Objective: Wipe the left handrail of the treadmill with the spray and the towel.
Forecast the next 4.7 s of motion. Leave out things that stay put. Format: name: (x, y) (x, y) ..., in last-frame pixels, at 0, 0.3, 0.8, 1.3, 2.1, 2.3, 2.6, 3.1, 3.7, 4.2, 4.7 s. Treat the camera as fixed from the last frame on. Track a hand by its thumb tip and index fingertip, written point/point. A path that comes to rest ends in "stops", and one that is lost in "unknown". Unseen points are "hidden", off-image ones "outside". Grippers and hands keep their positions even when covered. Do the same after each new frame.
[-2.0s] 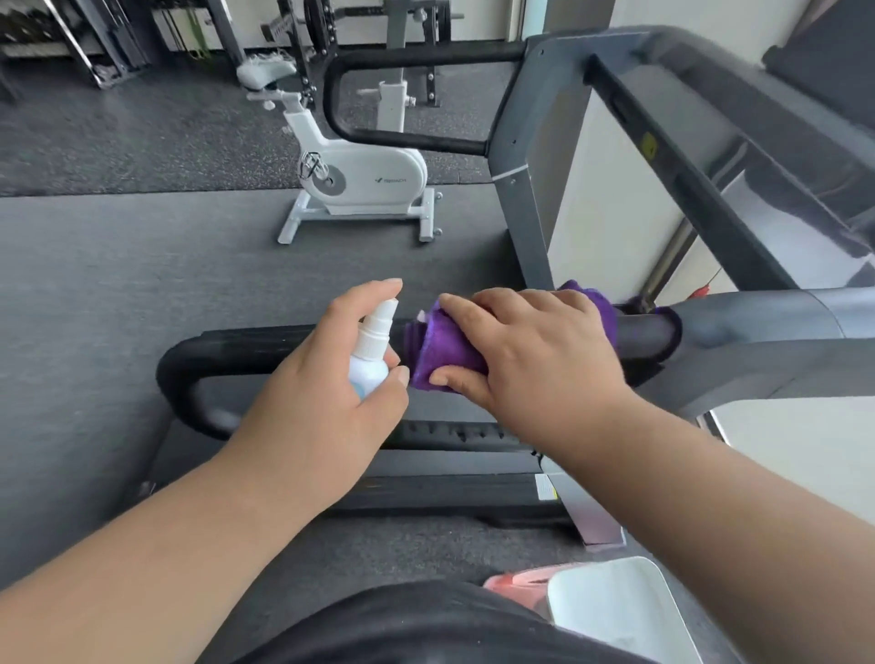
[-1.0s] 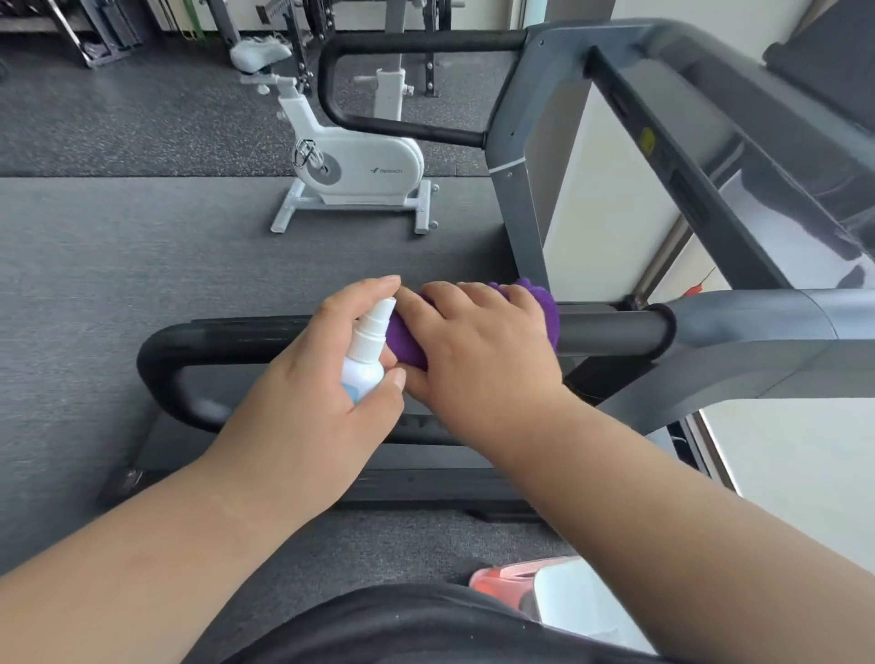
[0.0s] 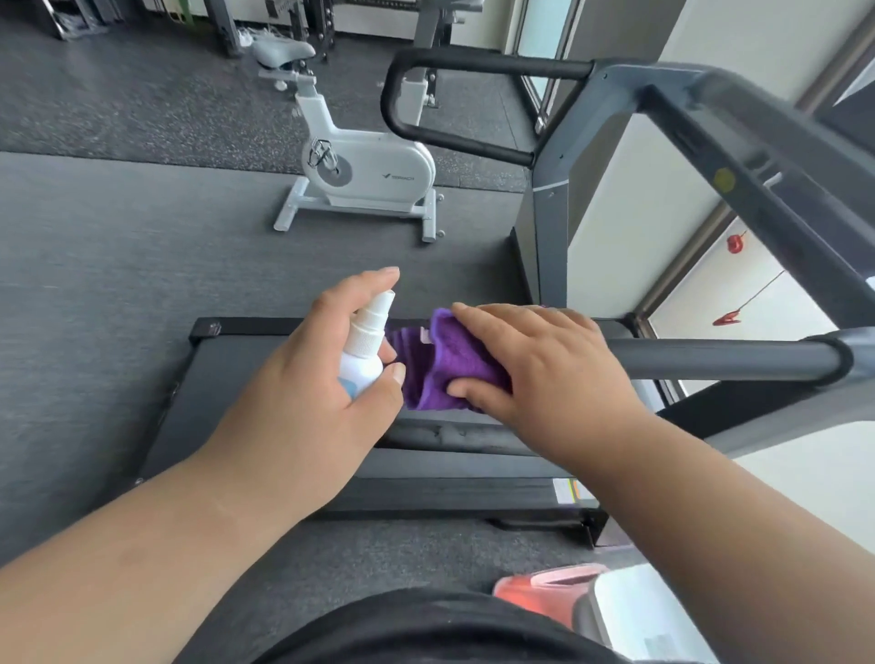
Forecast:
small white spray bottle: (360, 366) (273, 369) (238, 382) (183, 387) (200, 391) (216, 403) (300, 395) (505, 413) (660, 451) (536, 459) (245, 429)
purple towel: (455, 361) (393, 359) (382, 339) (374, 349) (431, 355) (424, 353) (449, 341) (578, 346) (732, 359) (558, 356) (417, 329)
left hand: (397, 376)/(403, 284) (315, 376)/(308, 292) (278, 391)/(276, 306) (221, 392)/(208, 307) (239, 401)/(231, 311) (255, 417)/(254, 327) (338, 416)/(345, 328) (532, 434)/(567, 350) (672, 470)/(728, 388) (556, 468)/(592, 382) (295, 432)/(284, 344)
right hand: (449, 383)/(465, 310) (364, 340)/(397, 320) (317, 420)/(307, 385) (311, 382)/(339, 362) (430, 325)/(458, 313) (408, 333)/(430, 308) (355, 369)/(389, 317) (515, 383)/(536, 322) (701, 393)/(731, 322) (530, 387)/(560, 320) (333, 403)/(331, 366)

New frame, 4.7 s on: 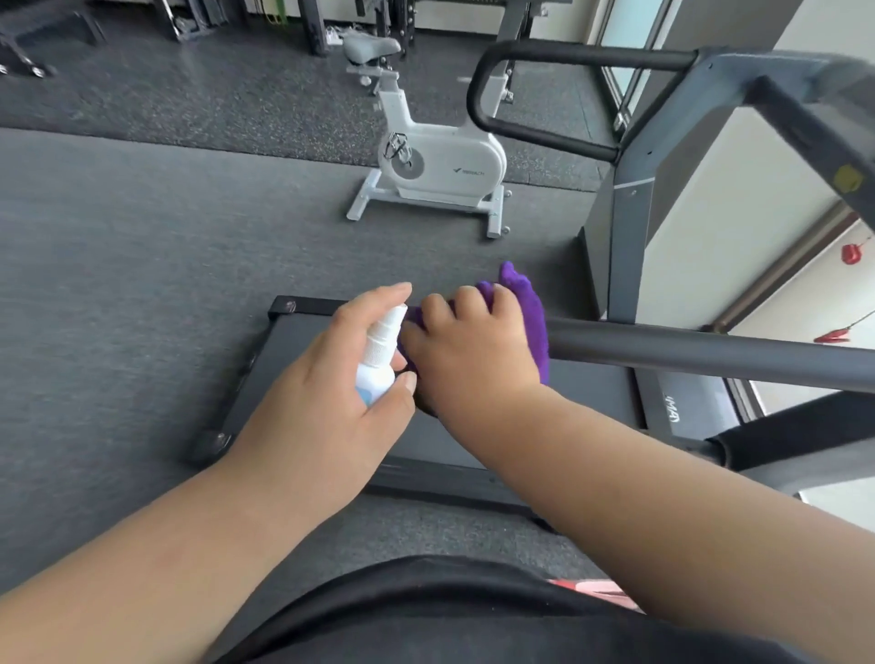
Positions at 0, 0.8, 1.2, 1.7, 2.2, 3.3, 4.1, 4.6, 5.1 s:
small white spray bottle: (375, 375) (359, 328) (523, 351) (638, 356) (795, 347) (819, 410) (769, 490) (691, 468) (609, 478)
purple towel: (509, 309) (395, 457) (538, 510) (639, 547) (771, 541) outside (769, 349) (689, 363) (569, 347)
left hand: (410, 386)/(418, 302) (396, 345)/(408, 274) (527, 366)/(558, 306) (637, 364)/(674, 301) (775, 363)/(837, 312) (829, 421)/outside (776, 498)/(840, 418) (711, 464)/(746, 400) (640, 472)/(654, 394)
right hand: (425, 371)/(424, 337) (391, 465)/(407, 412) (536, 516)/(546, 458) (643, 559)/(631, 487) (779, 551)/(768, 481) outside (739, 380)/(740, 309) (706, 374)/(700, 309) (578, 367)/(566, 292)

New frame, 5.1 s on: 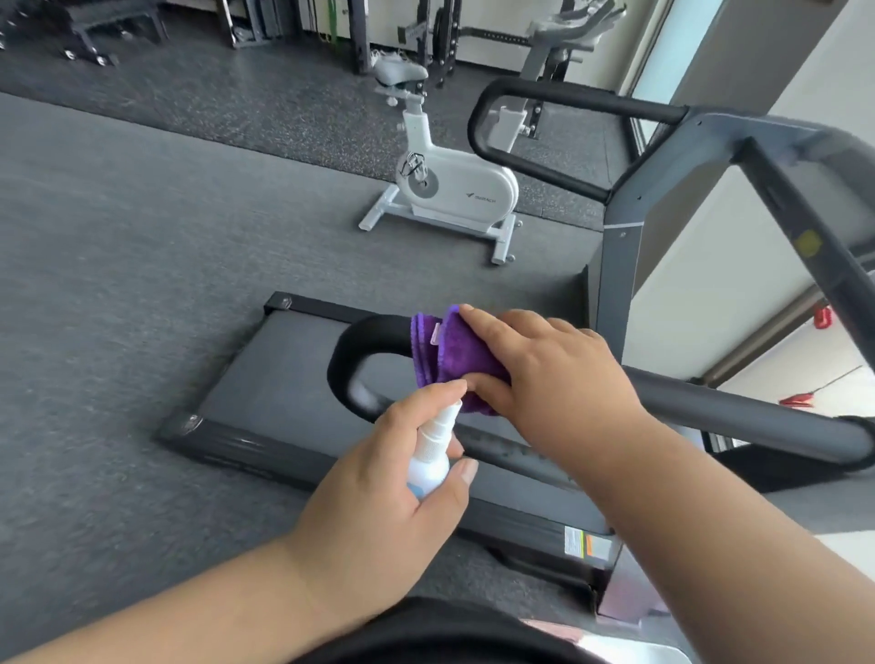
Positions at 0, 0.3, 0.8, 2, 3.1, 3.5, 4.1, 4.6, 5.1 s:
small white spray bottle: (428, 470) (356, 440) (276, 411) (165, 382) (170, 385) (219, 370) (489, 450) (637, 503) (660, 524)
purple towel: (462, 356) (372, 336) (381, 339) (378, 352) (321, 345) (401, 308) (520, 351) (692, 404) (708, 414)
left hand: (470, 473)/(474, 394) (400, 441)/(398, 364) (322, 409)/(306, 335) (212, 392)/(199, 322) (216, 401)/(210, 327) (264, 396)/(250, 315) (526, 478)/(553, 393) (666, 521)/(697, 453) (683, 538)/(718, 456)
right hand: (464, 375)/(469, 304) (360, 353)/(370, 301) (367, 351)/(385, 294) (323, 391)/(337, 388) (313, 370)/(333, 317) (308, 336)/(340, 333) (519, 361)/(536, 335) (690, 382)/(690, 374) (724, 401)/(729, 385)

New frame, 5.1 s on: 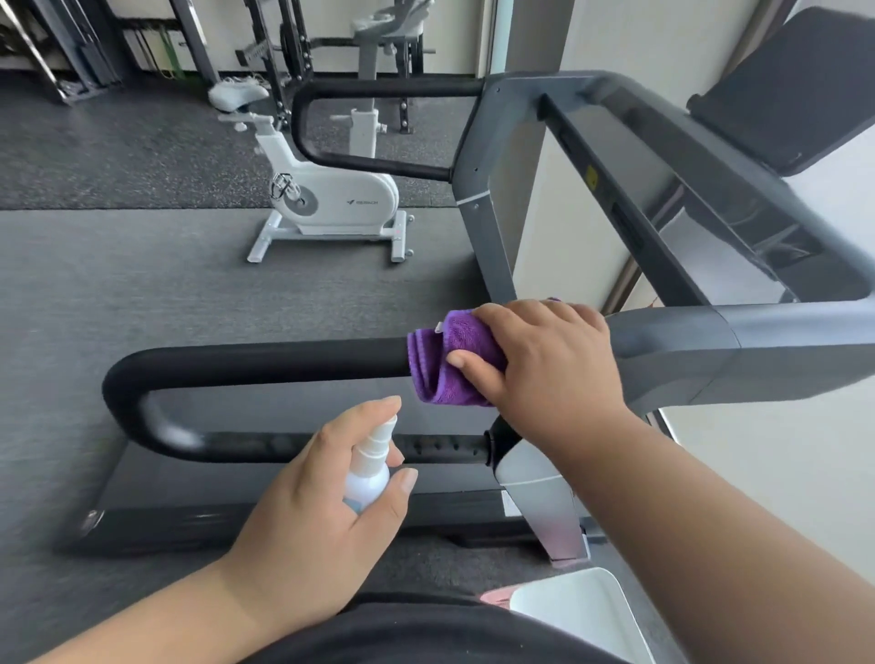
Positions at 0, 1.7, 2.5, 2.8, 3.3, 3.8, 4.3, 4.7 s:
small white spray bottle: (365, 481) outside (147, 515) (242, 507) (244, 514) (275, 524) (227, 529) (158, 500)
purple towel: (462, 359) (149, 438) (361, 498) (471, 422) (421, 448) (323, 441) (399, 450) (303, 448)
left hand: (408, 485)/(400, 401) outside (202, 534)/(189, 469) (283, 526)/(290, 454) (283, 530)/(283, 455) (312, 538)/(319, 462) (269, 537)/(265, 467) (203, 510)/(197, 447)
right hand: (456, 344)/(485, 326) (81, 513)/(79, 511) (410, 451)/(385, 459) (492, 405)/(483, 389) (383, 490)/(413, 424) (315, 470)/(320, 411) (382, 471)/(405, 422) (282, 471)/(313, 416)

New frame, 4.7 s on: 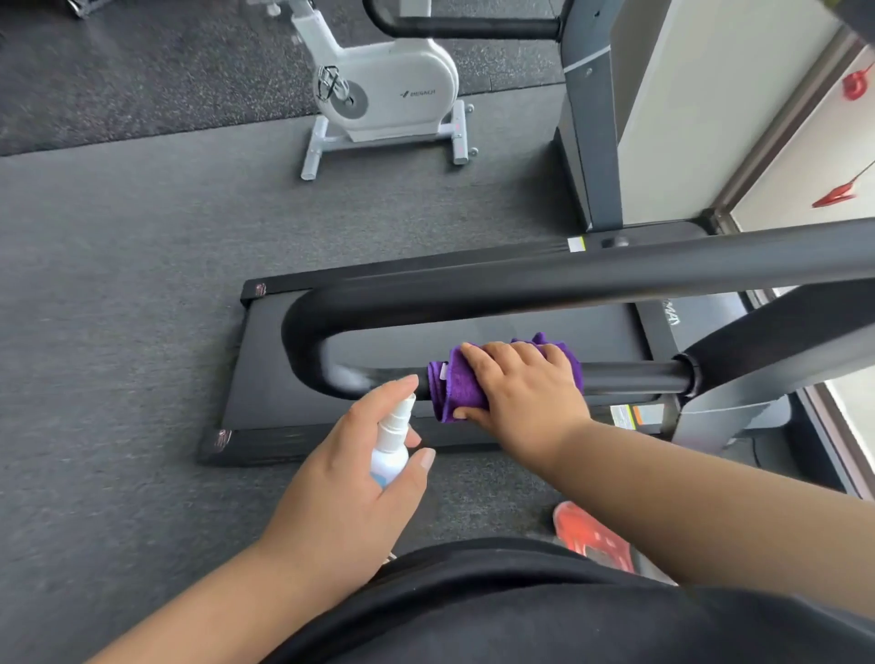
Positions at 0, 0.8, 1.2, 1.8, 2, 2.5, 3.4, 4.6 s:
small white spray bottle: (388, 460) (287, 463) (268, 478) (307, 468) (273, 471) (317, 450) (529, 456) (435, 432)
purple towel: (472, 382) (404, 348) (340, 364) (403, 358) (343, 370) (382, 358) (609, 360) (522, 365)
left hand: (428, 466)/(425, 400) (333, 464)/(324, 391) (315, 476)/(301, 403) (352, 468)/(347, 397) (321, 468)/(308, 396) (363, 454)/(359, 381) (560, 462)/(574, 383) (470, 440)/(482, 370)
right hand: (455, 408)/(474, 346) (418, 331)/(409, 292) (323, 385)/(349, 355) (403, 356)/(406, 371) (333, 376)/(338, 370) (359, 406)/(358, 364) (605, 425)/(593, 355) (498, 413)/(498, 348)

